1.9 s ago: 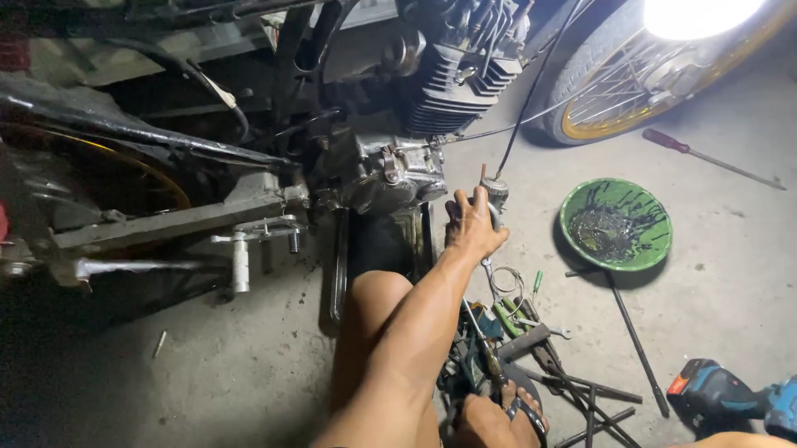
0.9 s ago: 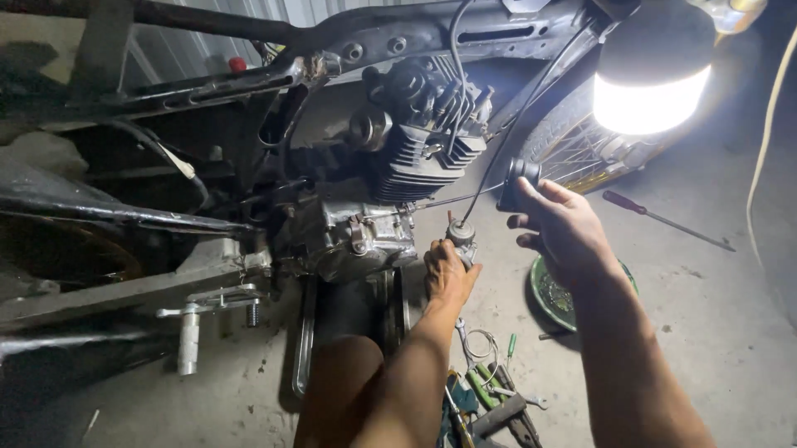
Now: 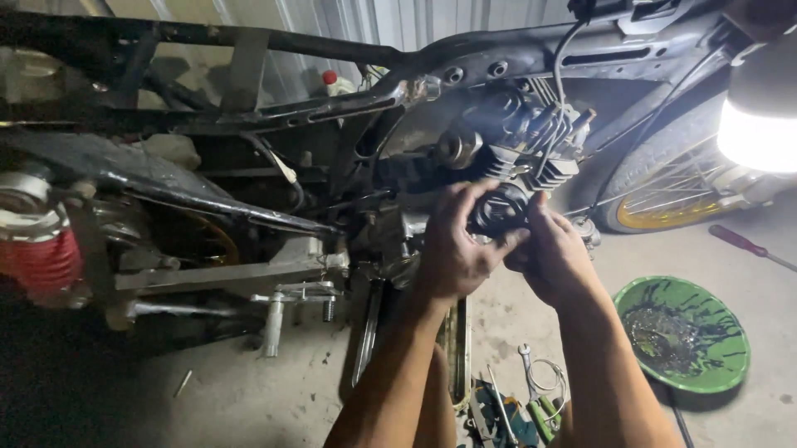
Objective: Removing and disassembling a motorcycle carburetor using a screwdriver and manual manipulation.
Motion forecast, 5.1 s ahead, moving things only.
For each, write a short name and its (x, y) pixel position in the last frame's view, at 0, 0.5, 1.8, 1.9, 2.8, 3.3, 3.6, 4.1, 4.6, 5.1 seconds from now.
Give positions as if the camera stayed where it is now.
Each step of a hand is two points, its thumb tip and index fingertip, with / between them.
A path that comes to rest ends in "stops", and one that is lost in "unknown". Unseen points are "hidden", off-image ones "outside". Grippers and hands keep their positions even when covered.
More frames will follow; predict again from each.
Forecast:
black rubber intake boot: (498, 209) (454, 135) hidden hidden (444, 143) (450, 128) stops
metal hose clamp: (545, 375) (545, 375) (545, 375) (545, 375) (547, 221) (461, 125) (466, 118) (477, 129) (476, 138) (472, 150)
left hand: (525, 233)/(498, 179) (469, 139)/(440, 129) (488, 131)/(469, 125) (485, 131)/(460, 120) (435, 174)/(411, 167) (430, 147)/(429, 144) (434, 148)/(428, 141) (428, 149)/(425, 144) (437, 153)/(430, 138) (474, 149)/(433, 111)
right hand: (549, 195)/(520, 222) (534, 187)/(534, 194) (602, 292)/(602, 301) (571, 346)/(585, 351) (543, 229)/(551, 220) (454, 136)/(450, 113) (472, 132)/(467, 106) (462, 140)/(466, 118) (463, 142)/(459, 119) (473, 179)/(489, 140)

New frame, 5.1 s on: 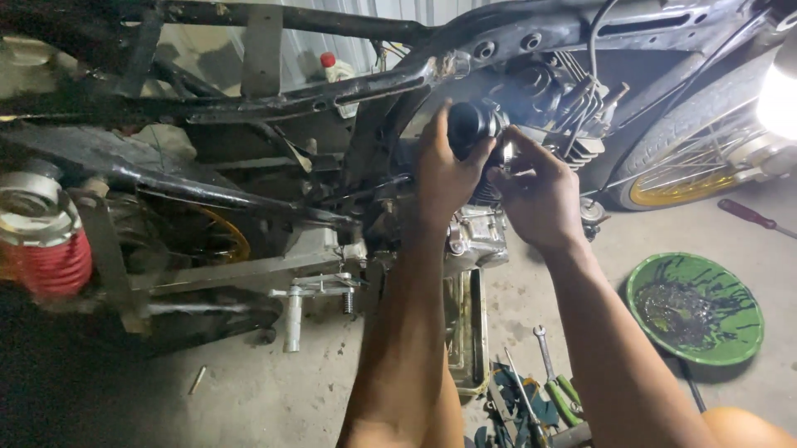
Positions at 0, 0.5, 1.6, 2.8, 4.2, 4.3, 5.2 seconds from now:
metal hose clamp: (504, 147) (497, 152) (493, 157) (506, 126) (463, 149) (459, 140) (510, 129)
left hand: (494, 142)/(450, 103) (486, 152)/(469, 90) (488, 157)/(488, 94) (498, 143)/(470, 97) (412, 156)/(424, 149) (426, 146)/(429, 152) (448, 128)/(448, 117)
right hand: (496, 175)/(513, 133) (472, 193)/(482, 185) (515, 138)/(513, 125) (504, 162)/(499, 155) (494, 129)/(490, 99) (491, 123)/(488, 102) (496, 155)/(530, 123)

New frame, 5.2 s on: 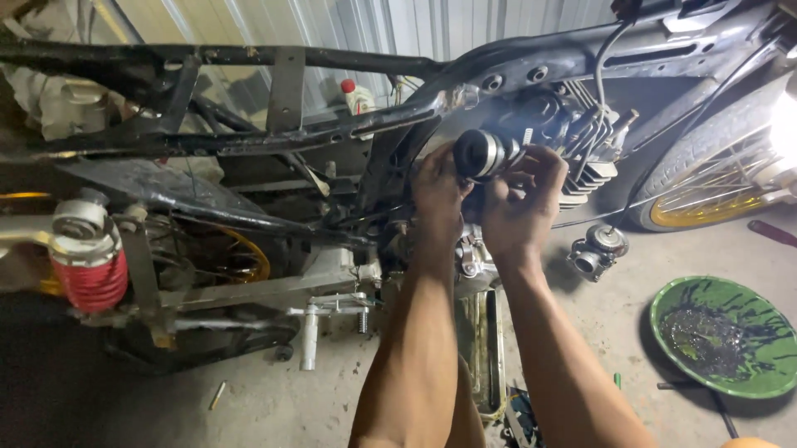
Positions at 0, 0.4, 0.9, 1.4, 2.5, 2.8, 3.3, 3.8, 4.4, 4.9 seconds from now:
metal hose clamp: (513, 152) (528, 161) (518, 137) (506, 157) (497, 144) (503, 142) (506, 142) (510, 150) (517, 155) (517, 155)
yellow and black screwdriver: (544, 432) (544, 432) (544, 432) (544, 432) (544, 432) (544, 432) (544, 432) (544, 432) (544, 432) (567, 434)
left hand: (456, 150)/(455, 139) (460, 156)/(459, 146) (463, 171)/(461, 153) (467, 172)/(460, 148) (500, 173)/(473, 115) (487, 178)/(480, 127) (486, 175)/(482, 124) (484, 184)/(475, 114) (457, 172)/(466, 167) (468, 166)/(461, 118)
right hand: (501, 176)/(532, 146) (501, 176)/(507, 172) (493, 165)/(505, 162) (502, 172)/(519, 165) (532, 209)/(537, 191) (513, 310)/(520, 294) (523, 348)/(529, 333) (571, 360)/(576, 353) (574, 420)/(582, 420) (566, 437)/(577, 438)

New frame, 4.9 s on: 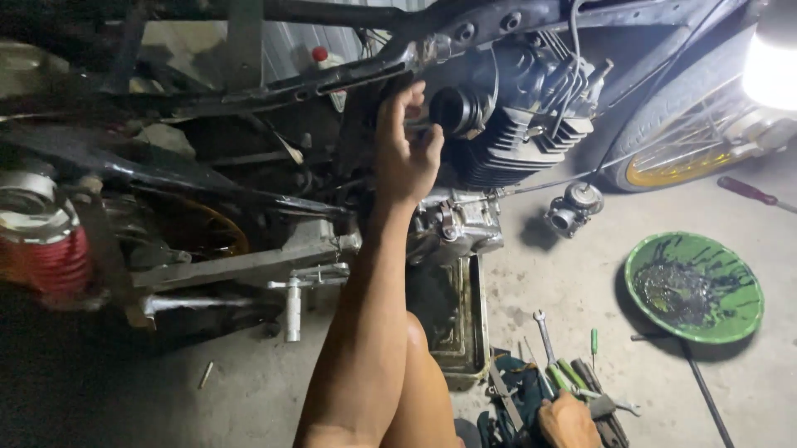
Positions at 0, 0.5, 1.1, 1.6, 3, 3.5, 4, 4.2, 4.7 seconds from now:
black rubber intake boot: (456, 109) (446, 121) (439, 122) (439, 122) (439, 122) (439, 122) (439, 122) (450, 129) (446, 118)
metal hose clamp: (486, 103) (470, 112) (474, 106) (474, 106) (474, 106) (474, 106) (474, 106) (466, 115) (462, 99)
yellow and black screwdriver: (547, 393) (534, 301) (646, 275) (766, 247) (558, 266) (575, 240) (663, 166) (731, 102) (709, 112)
left hand: (436, 137)/(425, 87) (472, 148)/(439, 90) (523, 169)/(503, 125) (528, 194)/(536, 212) (489, 153)/(511, 159) (565, 205)/(585, 215) (493, 153)/(423, 119) (468, 168)/(446, 99) (452, 157)/(451, 89)
right hand: (548, 400)/(558, 399) (550, 341)/(549, 299) (743, 284)/(748, 275) (718, 352)/outside (582, 308)/(568, 290) (599, 296)/(597, 270) (715, 191)/(723, 201) (794, 154)/(767, 136) (776, 155)/(760, 147)

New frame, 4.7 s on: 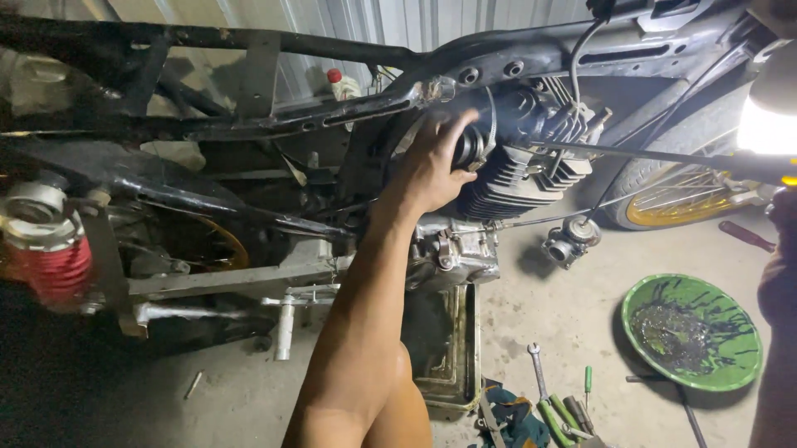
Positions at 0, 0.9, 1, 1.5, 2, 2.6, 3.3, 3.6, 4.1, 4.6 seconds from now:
yellow and black screwdriver: (729, 163) (705, 174) (689, 178) (616, 164) (617, 154) (619, 152) (631, 151) (632, 152) (587, 100) (581, 86)
left hand: (468, 180)/(474, 115) (466, 179)/(477, 128) stops
right hand: (792, 209)/(776, 199) (777, 215)/(751, 214) (753, 209)/(751, 215) (687, 159)/(691, 148) (693, 146)/(710, 127) (702, 148)/(718, 124) (706, 144)/(697, 147) (707, 145)/(701, 142) (634, 64)/(665, 50) (658, 17)/(639, 25)

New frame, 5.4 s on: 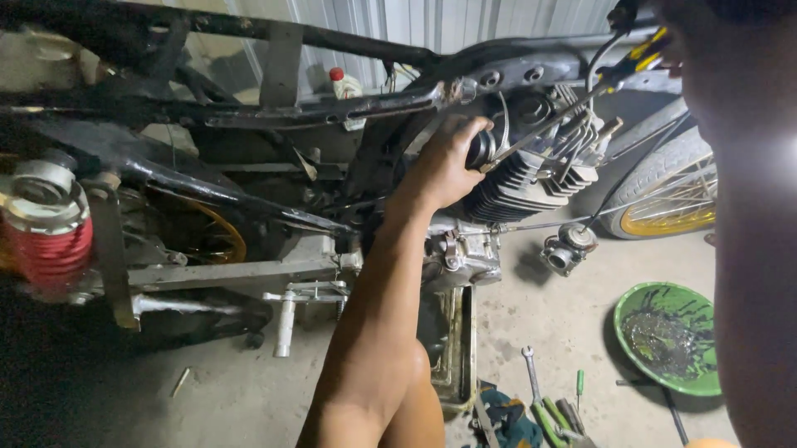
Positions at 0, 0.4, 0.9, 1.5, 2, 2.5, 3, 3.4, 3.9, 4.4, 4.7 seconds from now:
yellow and black screwdriver: (604, 85) (604, 87) (607, 87) (621, 86) (608, 91) (617, 92) (614, 93) (622, 93) stops
left hand: (486, 172)/(489, 127) (484, 175)/(491, 128) (477, 181)/(488, 126) (478, 176)/(489, 129) (477, 181)/(487, 133) (469, 176)/(495, 133) (466, 177)/(494, 132) (472, 177)/(494, 132) (478, 178)/(492, 134) (478, 179)/(494, 134) (486, 179)/(482, 126)
right hand: outside/(667, 44) (681, 3)/(692, 7) (697, 34)/(668, 35) (680, 50)/(682, 30) (679, 17)/outside (678, 12)/outside (679, 13)/outside (711, 11)/outside (677, 26)/outside (705, 22)/outside (698, 33)/outside

